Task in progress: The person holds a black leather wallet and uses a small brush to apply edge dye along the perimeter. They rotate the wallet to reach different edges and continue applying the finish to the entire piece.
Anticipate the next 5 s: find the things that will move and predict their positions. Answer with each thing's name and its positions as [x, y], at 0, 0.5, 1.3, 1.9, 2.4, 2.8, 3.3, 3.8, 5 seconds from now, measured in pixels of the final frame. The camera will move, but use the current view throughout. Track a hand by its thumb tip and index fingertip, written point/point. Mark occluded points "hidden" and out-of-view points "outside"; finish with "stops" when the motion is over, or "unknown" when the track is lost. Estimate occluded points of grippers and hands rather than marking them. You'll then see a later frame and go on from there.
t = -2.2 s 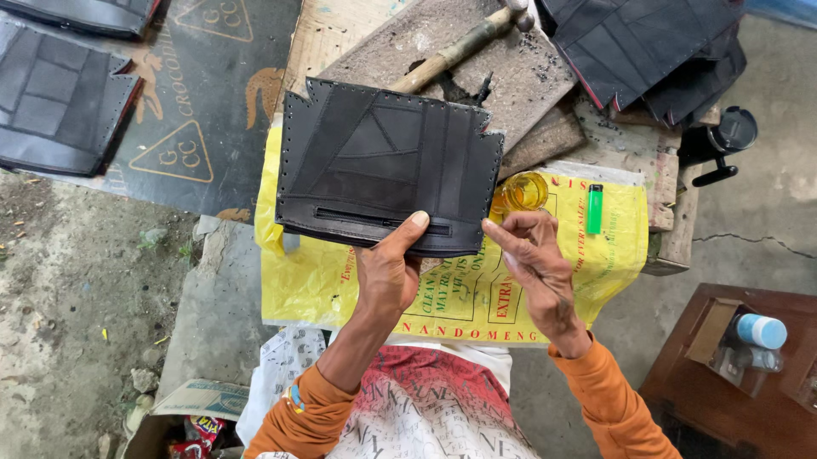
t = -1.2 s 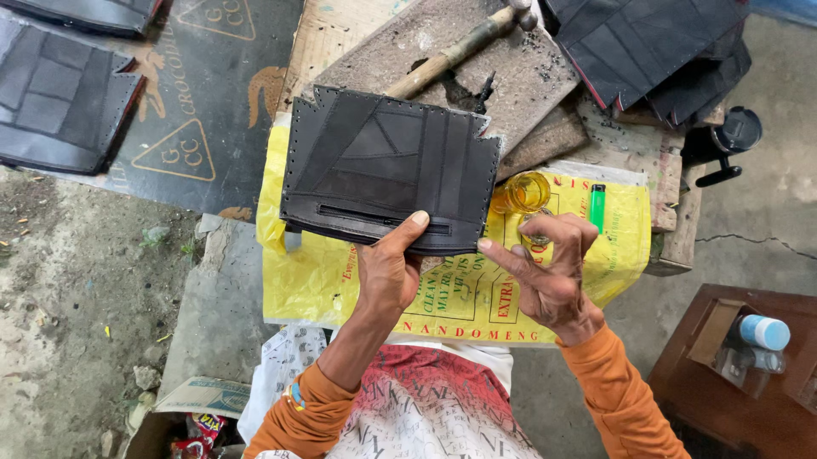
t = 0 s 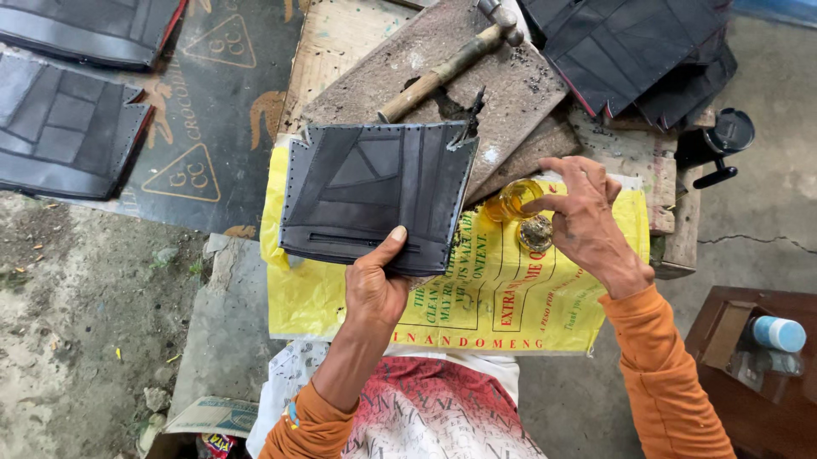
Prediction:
black patchwork leather wallet: [375, 196] [392, 200] [389, 198] [395, 198] [387, 199] [394, 200] [400, 199] [384, 194] [386, 191]
left hand: [398, 234]/[393, 217] [416, 237]/[409, 215] [414, 231]/[409, 213] [417, 235]/[406, 211] [408, 238]/[395, 213] [415, 235]/[406, 216] [421, 237]/[408, 211] [410, 227]/[402, 210] [409, 226]/[405, 209]
right hand: [563, 220]/[526, 213] [518, 205]/[514, 166] [496, 248]/[465, 228] [511, 226]/[487, 201] [559, 214]/[529, 212] [543, 202]/[538, 178] [522, 209]/[517, 161] [482, 256]/[464, 226] [527, 231]/[546, 189]

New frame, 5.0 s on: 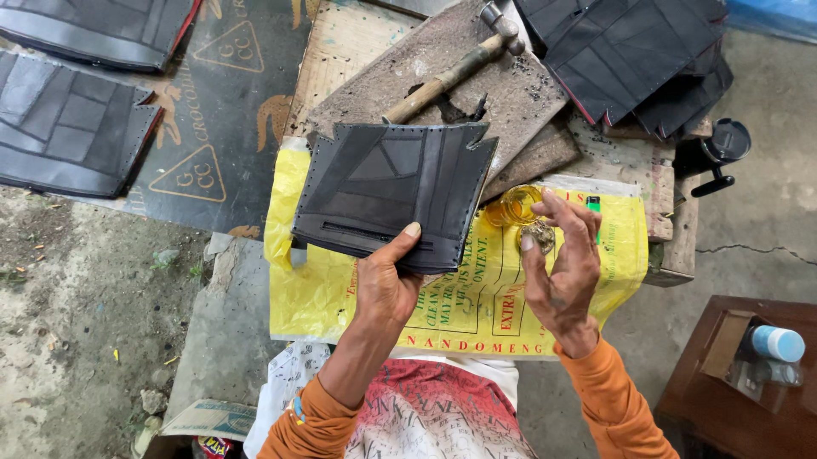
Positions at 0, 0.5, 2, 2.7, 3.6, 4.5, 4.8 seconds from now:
black patchwork leather wallet: [392, 195] [416, 208] [402, 278] [404, 304] [410, 317] [409, 313] [406, 310]
left hand: [414, 230]/[410, 213] [418, 241]/[416, 218] [392, 229]/[406, 213] [413, 258]/[437, 245] [423, 270]/[453, 255] [419, 265]/[445, 250] [412, 260]/[440, 244]
right hand: [530, 236]/[549, 194] [509, 211]/[609, 125] [568, 220]/[537, 199] [563, 222]/[533, 212] [507, 238]/[486, 219] [510, 250]/[488, 233] [510, 250]/[491, 234]

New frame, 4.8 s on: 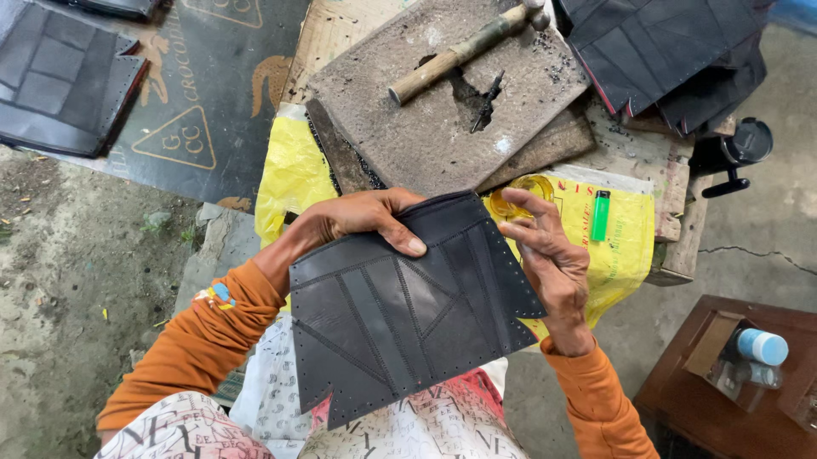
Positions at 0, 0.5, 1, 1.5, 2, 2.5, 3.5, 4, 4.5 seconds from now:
black patchwork leather wallet: [407, 303] [398, 285] [393, 278] [393, 276] [410, 319] [407, 314] [414, 298] [407, 281] [413, 296]
left hand: [418, 252]/[448, 235] [399, 233]/[429, 213] [392, 226]/[420, 203] [391, 226]/[418, 204] [425, 266]/[457, 252] [422, 264]/[449, 250] [424, 247]/[450, 231] [415, 235]/[438, 213] [427, 250]/[457, 223]
right hand: [522, 248]/[504, 229] [530, 260]/[519, 248] [541, 268]/[530, 256] [546, 268]/[530, 252] [531, 238]/[497, 229] [577, 222]/[545, 215] [552, 259]/[511, 232] [570, 260]/[522, 243] [554, 243]/[506, 224]

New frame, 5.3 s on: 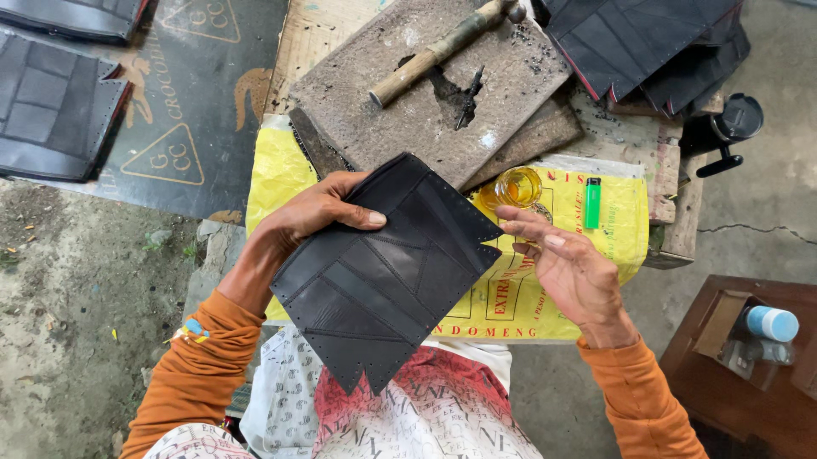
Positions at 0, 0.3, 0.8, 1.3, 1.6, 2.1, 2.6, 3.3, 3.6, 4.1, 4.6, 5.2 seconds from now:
black patchwork leather wallet: [384, 269] [359, 279] [364, 297] [383, 318] [385, 318] [383, 319] [380, 316] stops
left hand: [379, 221]/[400, 190] [359, 221]/[390, 179] [374, 240]/[413, 210] [410, 259]/[458, 231] [411, 258]/[456, 232] [409, 257]/[454, 235] [407, 256]/[452, 231] [406, 256]/[451, 232] [403, 252]/[447, 227] stops
right hand: [557, 243]/[516, 231] [562, 227]/[525, 203] [566, 200]/[527, 197] [516, 231]/[497, 218] [508, 236]/[487, 221] [509, 235]/[484, 220] [510, 237]/[481, 222] [510, 236]/[478, 224] [508, 242]/[482, 236] [518, 240]/[485, 241] [519, 238]/[492, 228] [514, 234]/[481, 231]

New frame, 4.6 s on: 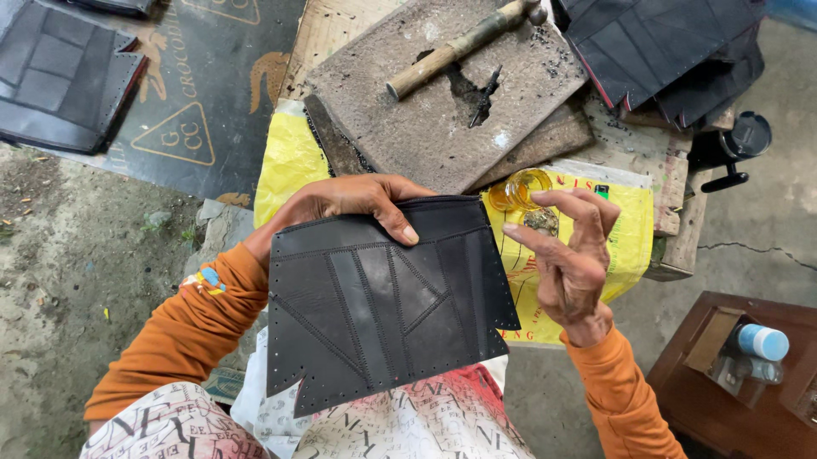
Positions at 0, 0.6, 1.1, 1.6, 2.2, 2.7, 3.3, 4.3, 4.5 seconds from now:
black patchwork leather wallet: [386, 301] [388, 304] [388, 302] [385, 296] [371, 286] [380, 284] [384, 282] [374, 268] [375, 267]
left hand: [411, 243]/[459, 217] [414, 245]/[462, 220] [416, 242]/[462, 219] [409, 237]/[458, 211] [389, 234]/[432, 204] [397, 231]/[440, 203] [404, 224]/[444, 196] [389, 211]/[427, 183] [383, 209]/[413, 175]
right hand: [533, 239]/[507, 227] [528, 235]/[496, 230] [528, 241]/[494, 238] [532, 245]/[494, 244] [564, 208]/[533, 203] [560, 210]/[534, 212] [525, 248]/[505, 238] [524, 254]/[504, 249] [526, 255]/[506, 250]

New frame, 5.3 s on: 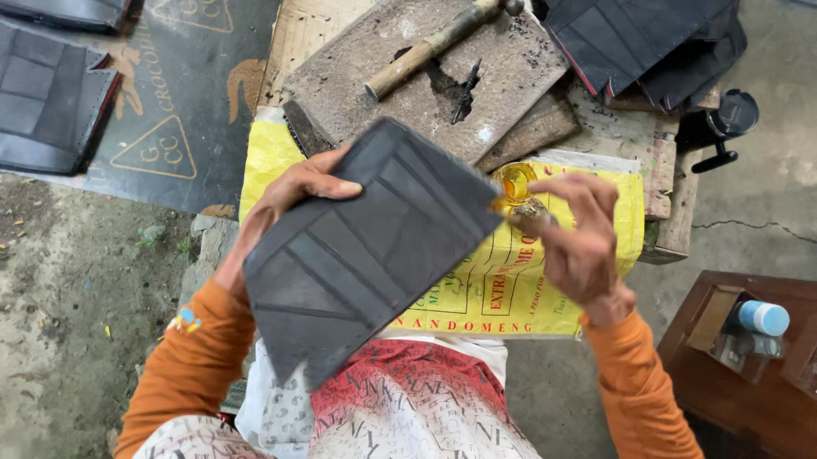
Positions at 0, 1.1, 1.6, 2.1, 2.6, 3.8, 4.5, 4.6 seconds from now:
black patchwork leather wallet: [363, 250] [410, 256] [422, 263] [431, 263] [427, 272] [435, 276] stops
left hand: [351, 190]/[383, 148] [392, 236]/[390, 216] [392, 235]/[393, 237] [401, 241]/[400, 241] [408, 257]/[407, 260] [416, 253]/[418, 231] stops
right hand: [527, 219]/[508, 219] [542, 203]/[516, 196] [546, 204]/[523, 206] [497, 228]/[560, 154] [493, 234]/[559, 158] [563, 220]/[531, 190] [545, 223]/[515, 199] [544, 223]/[514, 204]

